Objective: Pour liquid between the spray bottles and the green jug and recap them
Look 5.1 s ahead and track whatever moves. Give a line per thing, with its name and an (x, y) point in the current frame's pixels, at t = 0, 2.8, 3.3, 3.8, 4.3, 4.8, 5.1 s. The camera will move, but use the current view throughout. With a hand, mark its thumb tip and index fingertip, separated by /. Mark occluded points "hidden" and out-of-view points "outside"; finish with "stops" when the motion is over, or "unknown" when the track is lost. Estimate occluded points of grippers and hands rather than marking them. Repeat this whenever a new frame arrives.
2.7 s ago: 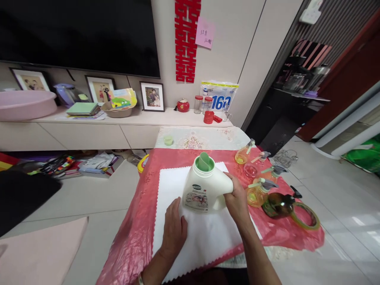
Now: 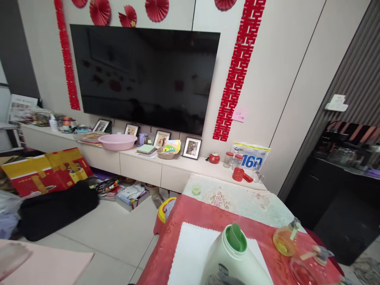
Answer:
clear yellow spray bottle: hidden hidden hidden hidden (276, 259) (268, 248) (270, 245)
gray and green spray head with tube: (222, 276) outside (175, 233) (184, 260) (184, 275) stops
left hand: (197, 194)/(206, 196) (190, 237)/(198, 231) (178, 249)/(188, 239) (188, 273)/(193, 257) outside/(192, 275) stops

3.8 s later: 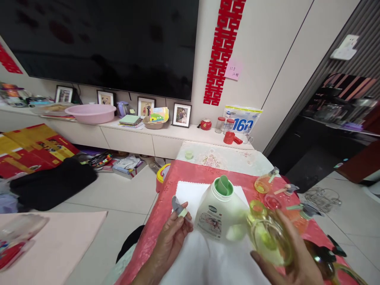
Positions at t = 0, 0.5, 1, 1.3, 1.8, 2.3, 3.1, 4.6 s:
clear yellow spray bottle: hidden (258, 199) (252, 192) (253, 190) (254, 188) (254, 187) (255, 184) (248, 177)
gray and green spray head with tube: (179, 208) (181, 217) stops
left hand: (183, 217)/(186, 205) (183, 226)/(187, 216) stops

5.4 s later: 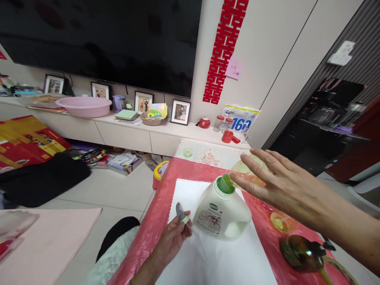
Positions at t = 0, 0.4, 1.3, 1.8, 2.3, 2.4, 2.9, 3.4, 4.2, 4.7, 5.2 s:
clear yellow spray bottle: (249, 174) (247, 173) (289, 217) (227, 264) (211, 255) (208, 253) (202, 251) (200, 250) (194, 261) (195, 253) (193, 255)
gray and green spray head with tube: (182, 213) (182, 212) (178, 214) (158, 203) (171, 210) (175, 212) (180, 215) (178, 214) (177, 215) (176, 214) (174, 213)
left hand: (184, 222)/(188, 213) (184, 221)/(189, 212) (180, 220)/(183, 211) (162, 207)/(160, 205) (177, 221)/(180, 207) (182, 227)/(184, 211) (186, 228)/(188, 216) (187, 228)/(185, 233) (183, 228)/(190, 222) (182, 223)/(187, 218) (180, 221)/(185, 220)
right hand: (264, 183)/(242, 176) (261, 182)/(239, 177) (288, 217)/(283, 183) (228, 278)/(228, 240) (212, 272)/(214, 232) (208, 271)/(212, 232) (201, 270)/(211, 234) (199, 270)/(209, 233) (210, 262)/(199, 236) (203, 271)/(206, 233) (212, 250)/(195, 239)

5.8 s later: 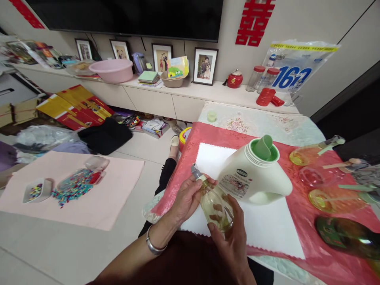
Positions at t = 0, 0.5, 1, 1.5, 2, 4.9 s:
clear yellow spray bottle: (217, 207) (218, 208) (216, 211) (217, 205) (215, 206) (226, 132)
gray and green spray head with tube: (198, 173) (198, 174) (198, 173) (197, 174) (195, 172) (227, 119)
left hand: (204, 179)/(208, 178) (205, 181)/(209, 178) (204, 184)/(209, 180) (203, 181)/(208, 179) (202, 180)/(206, 177) (232, 138)/(224, 124)
right hand: (213, 220)/(229, 197) (215, 221)/(232, 199) (234, 211)/(216, 199) (225, 215)/(226, 197) (225, 220)/(220, 199) unknown

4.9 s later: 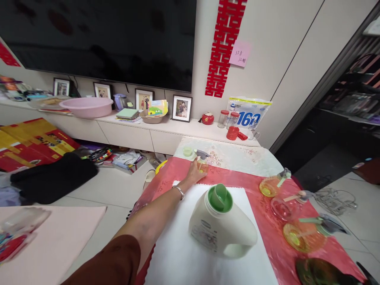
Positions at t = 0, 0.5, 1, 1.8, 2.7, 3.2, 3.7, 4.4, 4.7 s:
dark green bottle: (321, 273) (321, 273) outside hidden hidden hidden hidden (262, 195) (261, 191)
black pump head with tube: (365, 276) (365, 276) outside outside outside outside (170, 234) stops

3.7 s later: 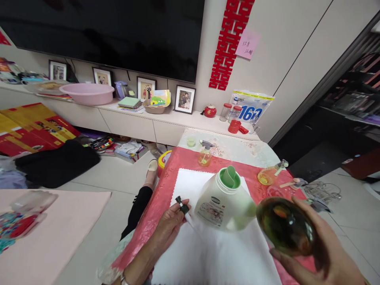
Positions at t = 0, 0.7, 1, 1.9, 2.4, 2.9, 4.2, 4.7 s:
dark green bottle: hidden (263, 175) (262, 172) (264, 170) (264, 168) (264, 166) (264, 161) (262, 160)

